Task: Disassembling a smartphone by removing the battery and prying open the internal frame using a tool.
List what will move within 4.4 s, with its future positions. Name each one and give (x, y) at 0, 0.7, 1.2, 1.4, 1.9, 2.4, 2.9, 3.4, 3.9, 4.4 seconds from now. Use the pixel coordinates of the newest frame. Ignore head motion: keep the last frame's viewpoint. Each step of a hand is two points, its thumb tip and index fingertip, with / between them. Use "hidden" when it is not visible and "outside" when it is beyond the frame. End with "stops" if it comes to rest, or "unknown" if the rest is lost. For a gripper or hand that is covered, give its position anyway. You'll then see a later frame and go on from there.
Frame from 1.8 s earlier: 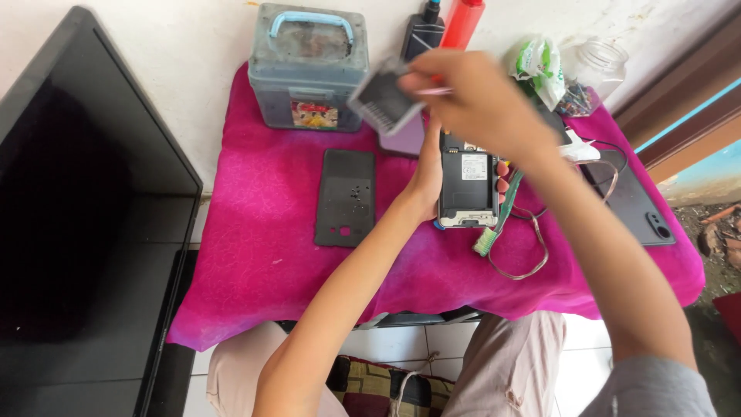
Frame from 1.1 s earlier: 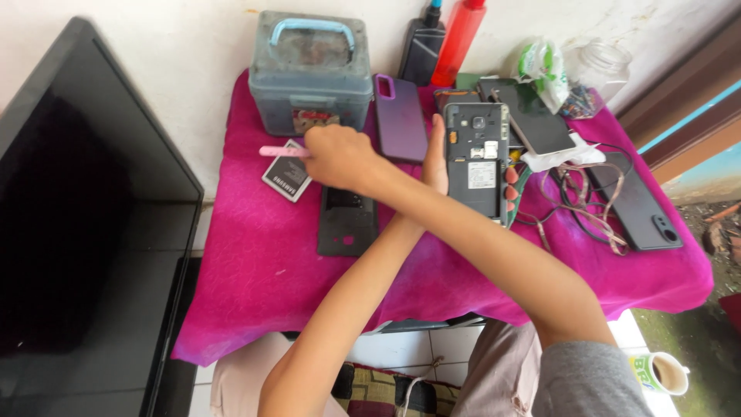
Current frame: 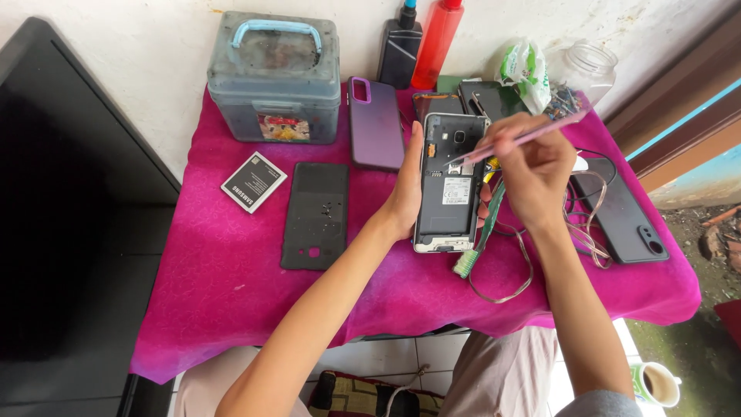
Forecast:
opened black smartphone: (450, 183) (448, 181) (447, 180) (448, 179) (443, 176) (440, 173) (439, 173) (438, 172) (439, 172) (443, 175)
pink tweezers: (518, 140) (499, 166) (558, 117) (555, 117) (538, 126) (522, 139) (535, 144) (520, 158) (546, 133) (550, 132)
left hand: (416, 125)/(492, 173) (410, 123)/(487, 171) (408, 122)/(484, 170) (408, 122)/(484, 168) (404, 120)/(485, 156) (397, 120)/(482, 150) (398, 121)/(477, 155) (395, 118)/(474, 153) (398, 120)/(477, 152) (405, 121)/(483, 155)
right hand: (498, 140)/(497, 138) (461, 170)/(468, 167) (545, 108)/(540, 109) (548, 107)/(535, 112) (531, 115)/(523, 121) (498, 134)/(499, 134) (529, 132)/(511, 148) (503, 151)/(498, 171) (536, 120)/(520, 140) (541, 118)/(525, 138)

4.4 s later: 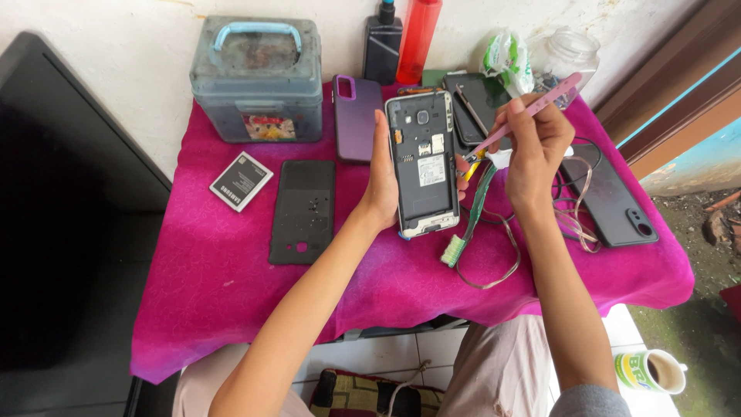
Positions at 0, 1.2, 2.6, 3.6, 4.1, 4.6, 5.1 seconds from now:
opened black smartphone: (423, 163) (428, 169) (427, 168) (431, 174) (430, 179) (436, 186) (431, 177)
pink tweezers: (524, 115) (535, 102) (527, 102) (488, 134) (472, 103) (450, 93) (484, 124)
left hand: (382, 111)/(461, 141) (386, 117)/(471, 153) (380, 117)/(471, 149) (393, 117)/(469, 159) (402, 114)/(469, 166) (413, 118)/(468, 174) (394, 114)/(467, 167)
right hand: (514, 101)/(501, 123) (543, 91)/(519, 97) (530, 91)/(509, 97) (473, 131)/(462, 134) (452, 102)/(442, 117) (424, 103)/(429, 130) (461, 125)/(450, 130)

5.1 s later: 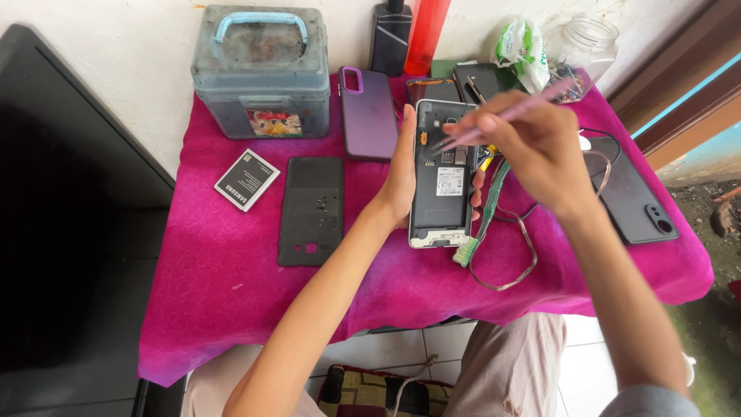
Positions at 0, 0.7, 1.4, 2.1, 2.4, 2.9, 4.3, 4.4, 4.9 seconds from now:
opened black smartphone: (445, 175) (445, 171) (447, 172) (428, 159) (422, 149) (499, 136) (455, 142) (446, 137) (429, 130)
pink tweezers: (501, 118) (456, 215) (459, 199) (498, 173) (515, 180) stops
left hand: (406, 108)/(483, 163) (404, 111)/(423, 109) (416, 106)/(464, 124) (375, 112)/(459, 142) (365, 119)/(441, 100) (367, 95)/(468, 89) (477, 178)/(456, 130) (473, 171)/(450, 125) (453, 161)/(429, 142)
right hand: (481, 121)/(468, 125) (456, 240)/(441, 196) (437, 189)/(446, 191) (484, 179)/(490, 154) (507, 154)/(497, 135) (562, 145)/(552, 135) (509, 356)/(552, 365) (517, 355)/(552, 361) (483, 241)/(487, 244)

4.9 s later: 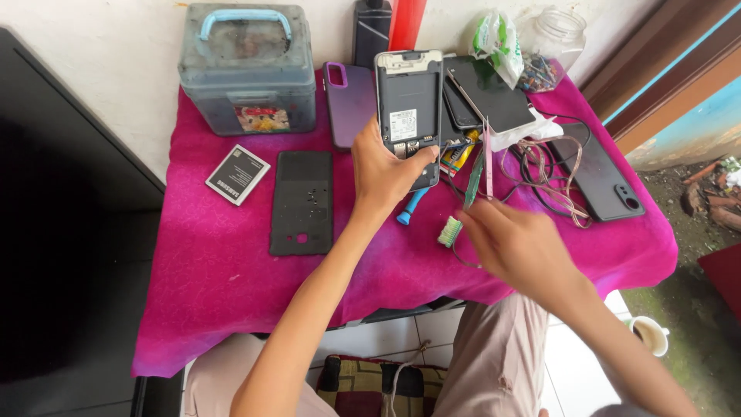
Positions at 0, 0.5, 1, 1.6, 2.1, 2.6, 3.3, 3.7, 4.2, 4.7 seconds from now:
blue screwdriver: (418, 195) (449, 181) (510, 143) (502, 149) (501, 150) (495, 152) (486, 155) stops
left hand: (432, 148)/(409, 131) (416, 143)/(397, 135) (424, 144)/(412, 134) (421, 147)/(408, 138) (425, 144)/(412, 135) (420, 142)/(406, 136) (421, 140)/(408, 127) (424, 143)/(415, 133) stops
right hand: (462, 222)/(466, 224) (454, 193)/(443, 177) (521, 147)/(537, 145) (509, 153)/(521, 149) (507, 156)/(520, 151) (493, 154)/(513, 144) (491, 172)/(504, 170) (491, 166)/(499, 146) (483, 160)/(500, 149) (479, 162)/(495, 145)

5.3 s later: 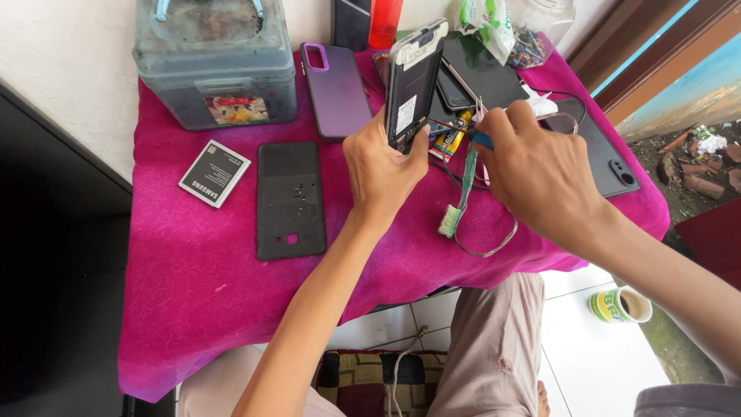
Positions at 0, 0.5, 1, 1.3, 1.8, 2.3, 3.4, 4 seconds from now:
right hand: (475, 145)/(491, 129) (480, 141)/(489, 121) (487, 131)/(485, 112) (483, 140)/(482, 116) (483, 137)/(483, 116) (482, 139)/(483, 118) (482, 139)/(484, 118) (484, 141)/(482, 124)

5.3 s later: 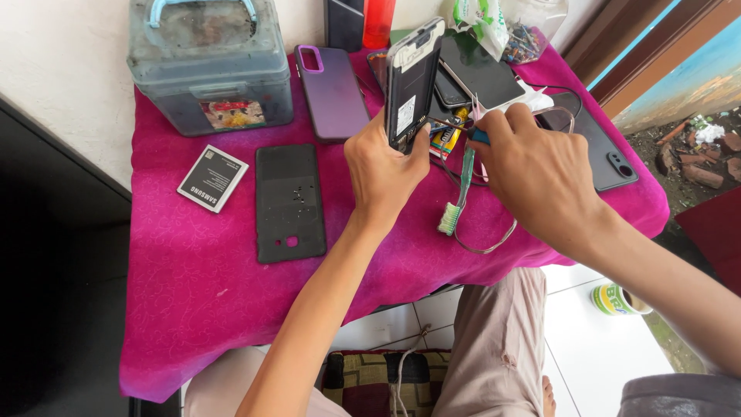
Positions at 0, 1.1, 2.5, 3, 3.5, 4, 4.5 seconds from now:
blue screwdriver: (483, 137) (502, 134) (462, 119) (452, 133) (473, 111) (471, 116) (467, 124)
right hand: (475, 145)/(495, 128) (475, 137)/(484, 98) (432, 121)/(439, 115) (449, 140)/(441, 119) (432, 126)/(440, 116) (435, 118)/(442, 120) (442, 124)/(442, 120)

